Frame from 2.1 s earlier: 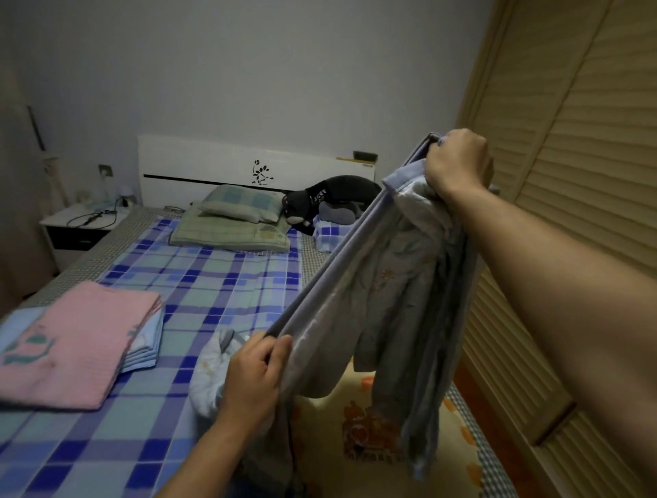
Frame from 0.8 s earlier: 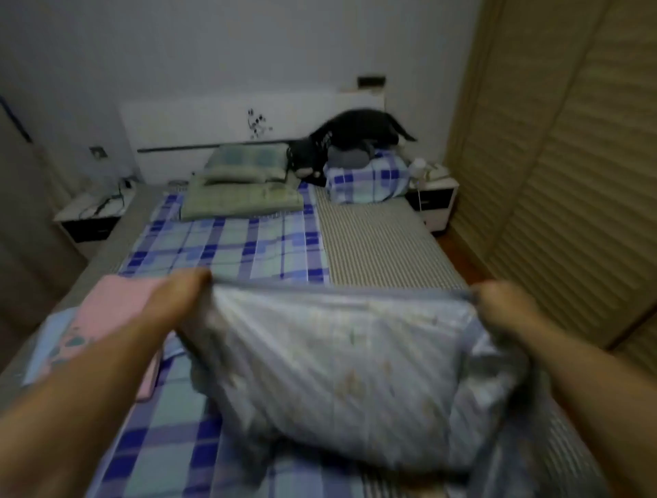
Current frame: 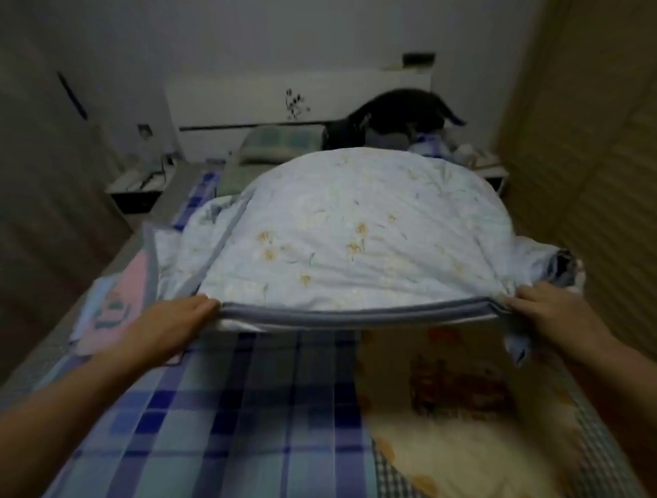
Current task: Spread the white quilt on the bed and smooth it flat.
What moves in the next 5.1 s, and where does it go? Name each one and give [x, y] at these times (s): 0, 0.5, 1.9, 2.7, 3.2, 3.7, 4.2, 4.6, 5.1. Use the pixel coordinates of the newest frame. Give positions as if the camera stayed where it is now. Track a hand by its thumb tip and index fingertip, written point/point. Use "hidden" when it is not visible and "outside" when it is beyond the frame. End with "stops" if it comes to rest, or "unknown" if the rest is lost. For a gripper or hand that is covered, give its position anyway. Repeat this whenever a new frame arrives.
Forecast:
white floral quilt with gray trim: [354, 241] [353, 375] [272, 345] [300, 338] [281, 339] [207, 376] [204, 368] [203, 370] [218, 371]
left hand: [203, 320]/[209, 314] outside [221, 289]/[223, 279] [219, 358]/[214, 374] [208, 357]/[214, 360] [104, 388]/[110, 392] [120, 390]/[124, 387] [123, 395]/[133, 395] [100, 374]/[111, 371]
right hand: [532, 310]/[508, 295] [513, 447]/[481, 424] [357, 439]/[342, 404] [243, 355]/[266, 345] [277, 352]/[279, 355] [160, 338]/[166, 344] [155, 358]/[153, 353] [121, 394]/[125, 386] [170, 431]/[181, 399]

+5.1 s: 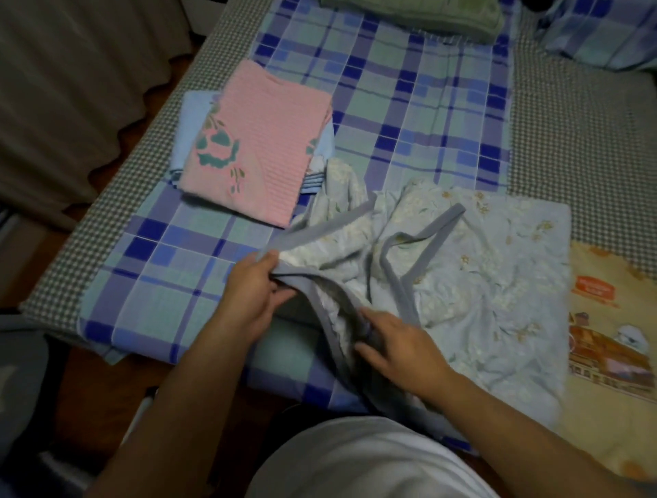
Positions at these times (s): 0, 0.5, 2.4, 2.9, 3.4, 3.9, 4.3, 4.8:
white floral quilt with gray trim: [431, 298] [458, 299] [554, 229] [561, 101] [369, 175] [369, 256] outside outside
left hand: [277, 255]/[284, 253] [324, 189]/[329, 182] [309, 310]/[315, 319] outside [181, 309]/[185, 306] [198, 373]/[204, 365] unknown
right hand: [359, 343]/[360, 306] [348, 364]/[381, 337] [625, 319]/[611, 308] outside [485, 280]/[468, 259] [449, 321]/[449, 314] outside unknown

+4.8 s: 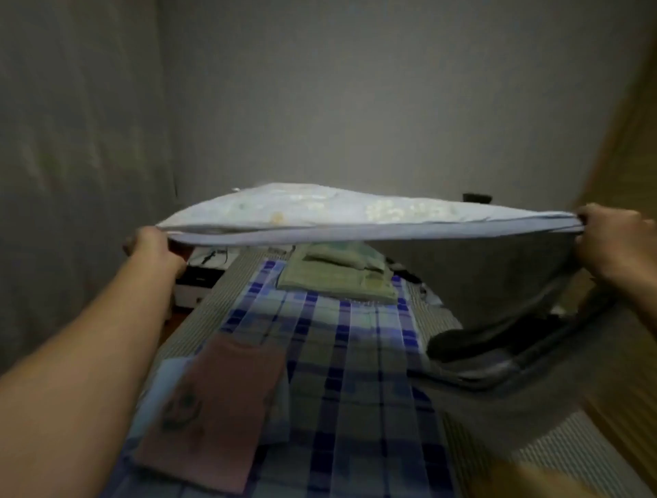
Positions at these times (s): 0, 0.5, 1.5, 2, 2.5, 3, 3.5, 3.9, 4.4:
white floral quilt with gray trim: [400, 221] [335, 479] [437, 495] outside outside outside outside outside outside
left hand: [149, 239]/[169, 227] outside outside outside outside outside outside outside outside
right hand: [575, 234]/[583, 224] outside outside outside outside outside outside [629, 418]/[623, 421] outside

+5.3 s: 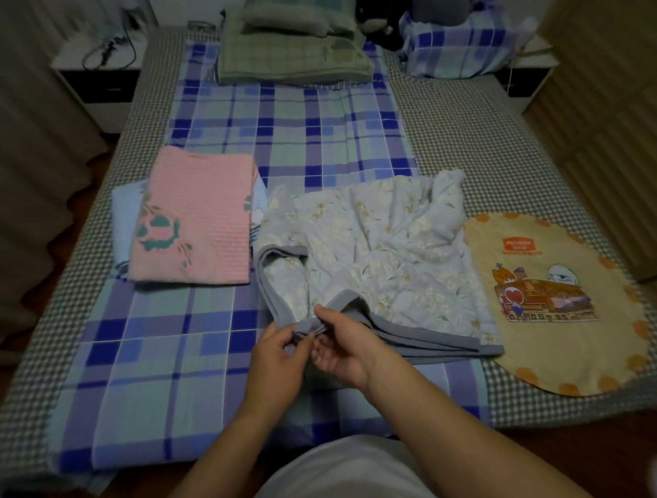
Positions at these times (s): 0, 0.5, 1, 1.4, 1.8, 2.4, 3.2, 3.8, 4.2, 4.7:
white floral quilt with gray trim: [375, 267] [359, 276] [375, 272] [378, 273] [381, 273] outside hidden outside outside outside
left hand: [311, 333]/[317, 327] [282, 332]/[264, 304] [310, 332]/[302, 318] [311, 329]/[301, 308] [314, 335]/[322, 304] unknown
right hand: [312, 308]/[310, 327] [418, 234]/[424, 236] [318, 316]/[311, 315] [311, 319]/[305, 296] [313, 329]/[319, 289] unknown

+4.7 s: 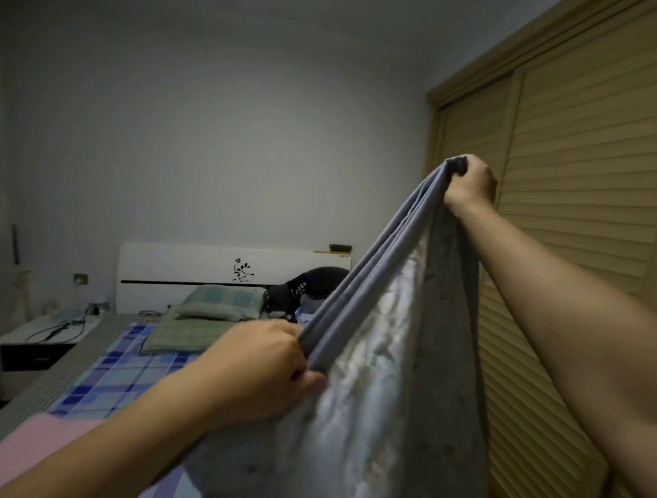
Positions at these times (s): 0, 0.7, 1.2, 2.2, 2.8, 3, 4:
white floral quilt with gray trim: [380, 359] [336, 448] [334, 490] [328, 491] [306, 457] [300, 444] outside
left hand: [324, 367]/[299, 362] outside outside outside [334, 456]/[303, 467] [318, 446]/[295, 448] [204, 452]/[198, 414]
right hand: [460, 172]/[452, 167] [410, 262]/[404, 254] [378, 293]/[369, 292] [342, 298]/[337, 300] [291, 287]/[295, 293] [291, 281]/[292, 289] [374, 312]/[365, 301]

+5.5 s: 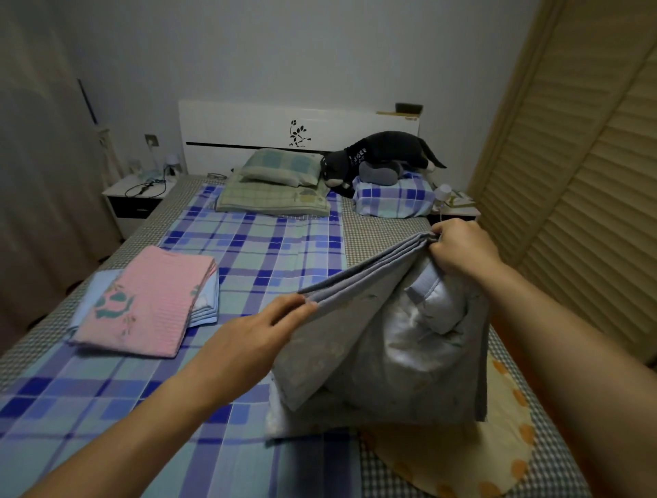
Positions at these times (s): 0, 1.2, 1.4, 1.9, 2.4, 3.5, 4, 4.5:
white floral quilt with gray trim: [385, 344] [382, 349] [381, 349] [370, 349] [357, 451] [337, 182] [341, 356] [353, 361]
left hand: [278, 343]/[313, 300] [279, 360]/[300, 339] [274, 359]/[290, 346] [256, 301]/[247, 301] outside [233, 213]/[234, 206] [245, 463]/[248, 459] [233, 475]/[224, 460]
right hand: [437, 240]/[424, 241] [435, 247]/[421, 250] [435, 245]/[420, 245] [444, 271]/[428, 270] outside [413, 213]/[404, 204] [430, 440]/[432, 428] [482, 469]/[497, 474]

